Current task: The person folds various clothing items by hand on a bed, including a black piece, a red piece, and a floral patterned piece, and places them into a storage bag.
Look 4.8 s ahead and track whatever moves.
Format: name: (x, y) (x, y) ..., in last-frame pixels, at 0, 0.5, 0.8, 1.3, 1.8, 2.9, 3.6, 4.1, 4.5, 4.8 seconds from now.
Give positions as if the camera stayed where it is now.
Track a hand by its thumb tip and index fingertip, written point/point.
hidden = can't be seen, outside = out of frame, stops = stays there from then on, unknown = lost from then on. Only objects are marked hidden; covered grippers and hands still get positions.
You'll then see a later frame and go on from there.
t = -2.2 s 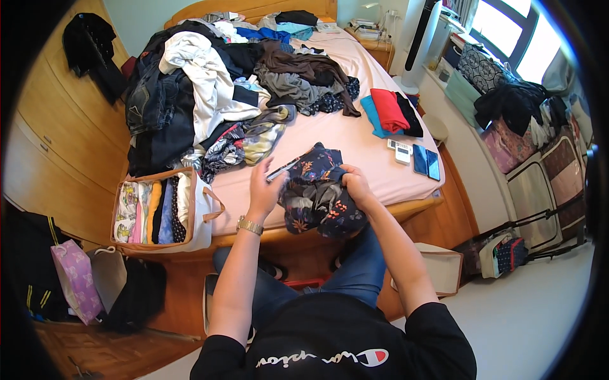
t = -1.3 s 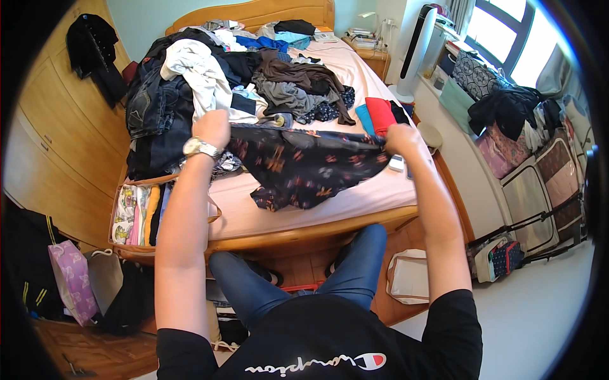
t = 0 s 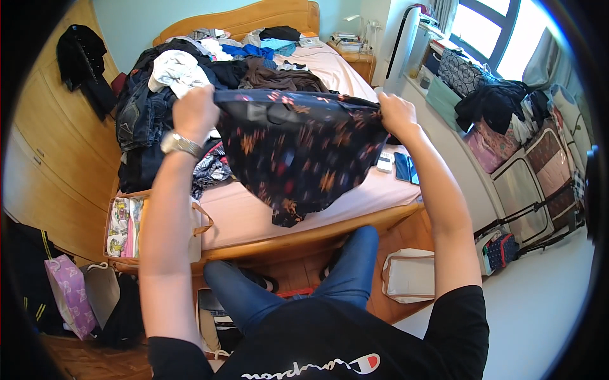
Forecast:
dark floral garment: (297, 152) (299, 114) (305, 128) (305, 193) (291, 184) (285, 122) (281, 210) (286, 180) (311, 169) (309, 190)
left hand: (211, 101)/(212, 99) (167, 52)/(171, 48) (183, 76)/(190, 77) (223, 182)/(218, 179) (202, 161)/(201, 160) (154, 81)/(170, 70) (173, 50)/(192, 78) (292, 122)/(273, 99) (282, 153)/(285, 143) (257, 183)/(264, 182)
right hand: (386, 107)/(382, 100) (423, 34)/(422, 29) (421, 53)/(416, 51) (379, 115)/(376, 114) (371, 121)/(369, 116) (409, 51)/(404, 49) (376, 107)/(382, 84) (290, 103)/(293, 93) (316, 108)/(324, 105) (325, 148)/(335, 141)

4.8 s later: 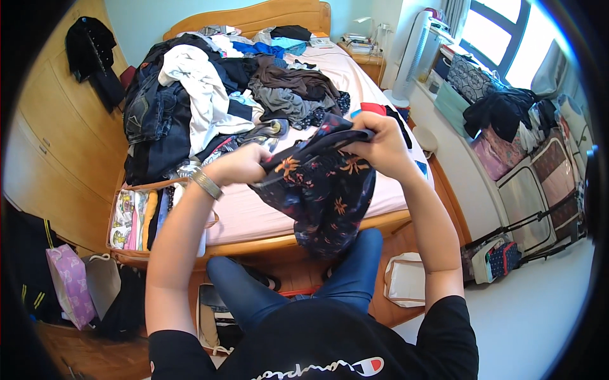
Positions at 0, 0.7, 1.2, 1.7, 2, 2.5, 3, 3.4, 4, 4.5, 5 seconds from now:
dark floral garment: (322, 188) (326, 192) (313, 199) (318, 81) (314, 150) (310, 177) (307, 172) (307, 173) (301, 179) (301, 171) (305, 173)
left hand: (270, 179)/(277, 178) (295, 212)/(289, 187) (269, 190)/(258, 181) (279, 43)/(277, 28) (286, 191)/(292, 187) (295, 232)/(294, 226) (287, 207)/(283, 210) (299, 231)/(298, 214) (290, 231)/(292, 224) (279, 198)/(278, 197) (271, 194)/(272, 199)
right hand: (340, 147)/(351, 141) (334, 164)/(342, 163) (363, 177)/(353, 140) (362, 41)/(368, 25) (361, 186)/(358, 182) (344, 227)/(344, 221) (337, 198)/(341, 204) (332, 215)/(337, 209) (343, 222)/(335, 211) (335, 195)/(342, 190) (336, 187)/(343, 190)

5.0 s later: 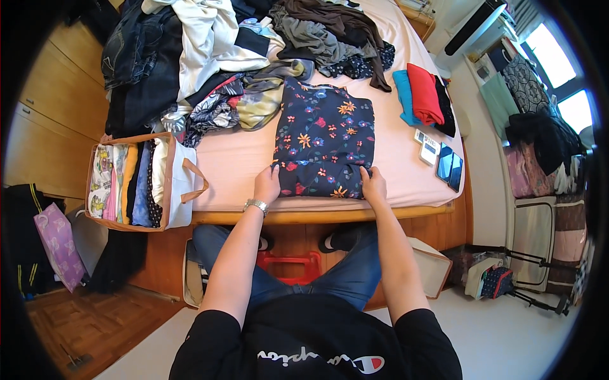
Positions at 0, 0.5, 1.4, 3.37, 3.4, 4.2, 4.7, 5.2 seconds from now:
dark floral garment: (325, 142) (318, 151) (323, 139) (313, 152) (316, 153) (299, 172) (301, 176) (301, 179)
left hand: (276, 165)/(276, 169) (275, 183)/(270, 179) (296, 185)/(297, 179) (287, 189)/(291, 170) (286, 189)/(290, 171) (273, 199)/(263, 189) (257, 185)/(260, 192) (253, 185)/(246, 185)
right hand: (361, 168)/(368, 173) (362, 176)/(370, 178) (357, 195)/(355, 174) (344, 194)/(344, 169) (345, 190)/(345, 170) (353, 186)/(355, 180) (355, 174)/(363, 173) (363, 174)/(371, 173)

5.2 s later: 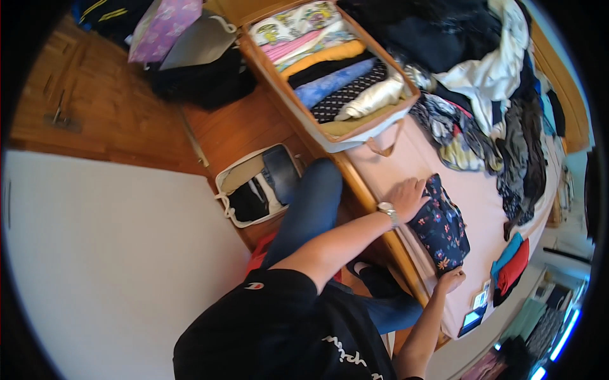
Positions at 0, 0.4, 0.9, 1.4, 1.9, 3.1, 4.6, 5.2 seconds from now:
dark floral garment: (440, 226) (449, 220) (451, 229) (453, 217) (453, 212) (471, 229) (421, 257) (418, 269)
left hand: (427, 198)/(420, 191) (419, 227)/(438, 203) (419, 215)/(426, 208) (437, 190)/(432, 187) (436, 176)/(427, 176) (438, 225)/(460, 203) (425, 228)/(426, 240) (423, 259)/(422, 261)
right hand: (460, 265)/(460, 268) (437, 240)/(461, 230) (446, 260)/(458, 251) (463, 244)/(469, 246) (474, 236)/(470, 242) (450, 249)/(450, 250) (416, 281)/(416, 269) (408, 281)/(414, 266)

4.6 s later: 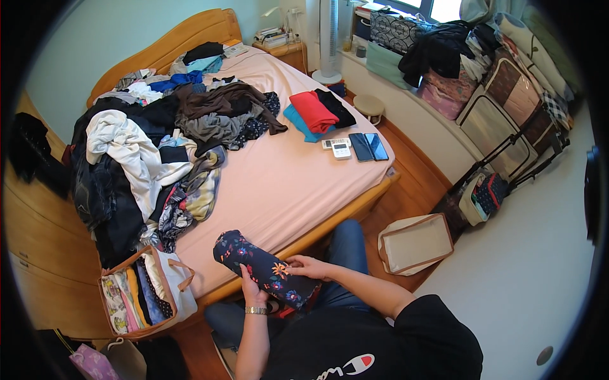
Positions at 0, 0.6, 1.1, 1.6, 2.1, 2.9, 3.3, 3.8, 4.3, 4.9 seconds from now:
dark floral garment: (264, 269) (275, 271) (270, 261) (258, 264) (285, 253) (307, 168) (317, 162) (318, 158) (323, 162) (323, 162)
left hand: (241, 264)/(257, 257) (261, 271)/(269, 266) (243, 278)/(240, 274) (235, 274)/(234, 268) (268, 244)/(280, 240) (284, 250)/(262, 227) (283, 252)/(262, 230) (279, 252)/(260, 232) (237, 239)/(214, 234) (236, 243)/(213, 237)
right hand: (286, 272)/(283, 265) (277, 286)/(272, 274) (300, 280)/(292, 279) (297, 269)/(297, 264) (284, 255)/(282, 238) (310, 167)/(318, 150) (313, 176)/(307, 164) (300, 170)/(304, 151) (229, 145)/(231, 133) (232, 150)/(233, 152)

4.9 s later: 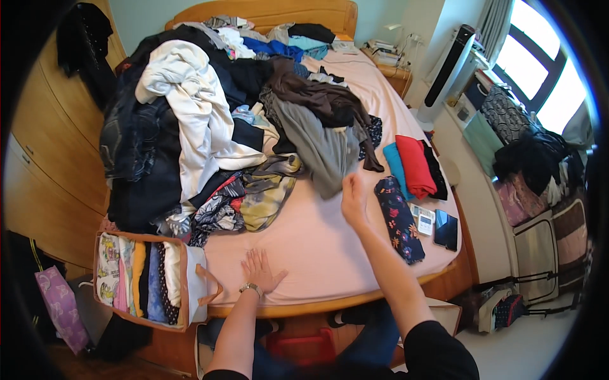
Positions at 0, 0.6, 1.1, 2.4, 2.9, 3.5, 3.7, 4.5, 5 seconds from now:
gray long-sleeve top: (319, 147) (334, 271) (327, 284) (346, 234) (292, 298) (294, 302) (309, 305) (325, 305) (322, 312)
left hand: (286, 274)/(259, 252) (309, 335)/(304, 321) (273, 326)/(272, 325) (232, 284)/(257, 281) (256, 263)/(275, 264) (241, 279)/(253, 285) (285, 320)/(266, 316) (280, 326)/(295, 325) (296, 323)/(301, 329)
right hand: (341, 181)/(341, 184) (309, 373)/(313, 370) (362, 343)/(365, 340) (530, 155)/(531, 148) (308, 321)/(298, 323) (345, 300)/(344, 311) (340, 292)/(341, 307) (348, 307)/(352, 292) (350, 317)/(351, 309)

